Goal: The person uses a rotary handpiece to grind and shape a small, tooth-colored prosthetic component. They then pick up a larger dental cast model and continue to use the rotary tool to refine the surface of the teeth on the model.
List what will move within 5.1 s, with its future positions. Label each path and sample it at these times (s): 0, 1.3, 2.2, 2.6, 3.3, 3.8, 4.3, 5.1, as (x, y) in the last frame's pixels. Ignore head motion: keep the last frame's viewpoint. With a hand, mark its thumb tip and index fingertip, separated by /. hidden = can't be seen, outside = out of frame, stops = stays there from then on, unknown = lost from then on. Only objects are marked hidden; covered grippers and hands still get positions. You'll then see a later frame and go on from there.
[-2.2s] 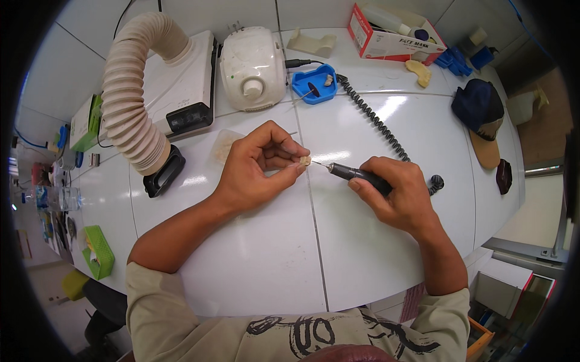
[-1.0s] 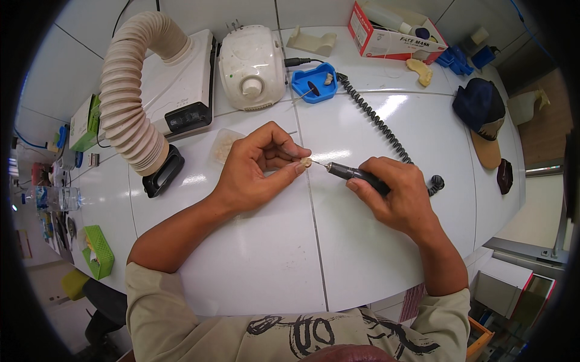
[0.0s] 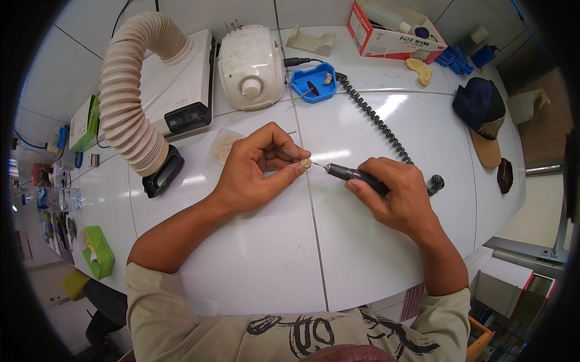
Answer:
black rotary handpiece: hidden (359, 177) (358, 180) (366, 166) (365, 172) (364, 170) (361, 173) (361, 174)
small tooth-colored dental crown: (306, 164) (306, 163) (293, 205) (292, 223) (305, 170) (301, 165) (308, 170) (304, 164)
left hand: (301, 168)/(291, 155) (301, 167)/(292, 154) (296, 159)/(295, 148) (283, 239)/(290, 219) (304, 180)/(301, 169) (303, 178)/(300, 162) (303, 179)/(302, 168) (300, 173)/(304, 164)

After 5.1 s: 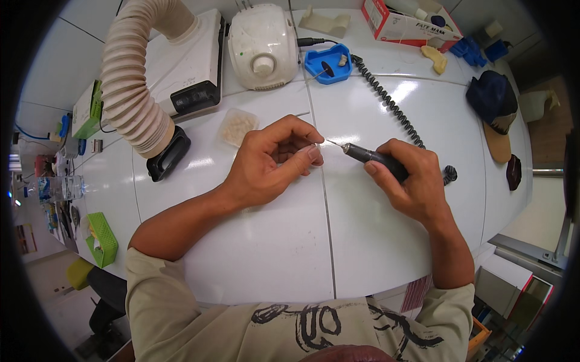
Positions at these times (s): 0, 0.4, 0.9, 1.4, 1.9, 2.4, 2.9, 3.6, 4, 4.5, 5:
black rotary handpiece: (375, 159) (376, 158) (375, 162) (374, 163) (370, 166) stops
small tooth-colored dental crown: (316, 147) (319, 153) (312, 149) (314, 147) (317, 152) (320, 155) stops
left hand: (313, 156)/(317, 147) (313, 161)/(318, 149) (308, 155)/(308, 146) (313, 156)/(312, 142) (316, 161)/(309, 140) stops
right hand: (368, 167)/(381, 162) (369, 166)/(381, 162) (366, 170)/(380, 163) (365, 172)/(379, 163) (359, 175)/(375, 166) stops

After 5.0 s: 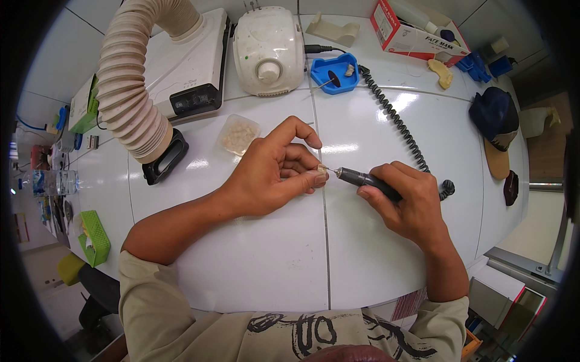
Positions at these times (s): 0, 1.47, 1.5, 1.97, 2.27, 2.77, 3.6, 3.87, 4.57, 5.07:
left hand: (320, 176)/(313, 148) (315, 173)/(309, 137) stops

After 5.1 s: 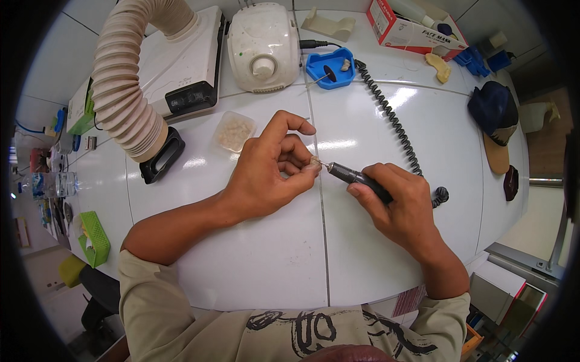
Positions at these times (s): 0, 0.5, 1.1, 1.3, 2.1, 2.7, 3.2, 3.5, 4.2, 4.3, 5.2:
right hand: (349, 189)/(367, 182) (358, 185)/(372, 178) stops

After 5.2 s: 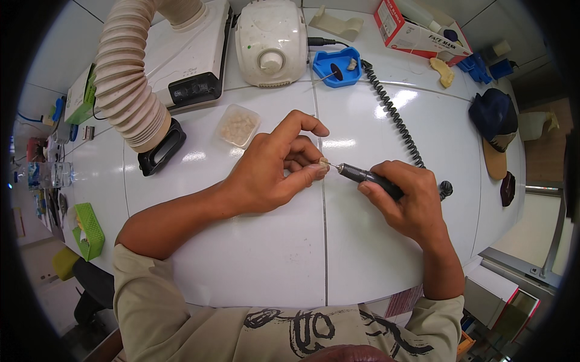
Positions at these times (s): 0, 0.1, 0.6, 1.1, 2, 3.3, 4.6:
left hand: (317, 171)/(319, 136) (317, 171)/(320, 136) (318, 171)/(320, 141) (318, 161)/(316, 149) (313, 165)/(316, 152) (319, 169)/(318, 151) (315, 171)/(315, 158)

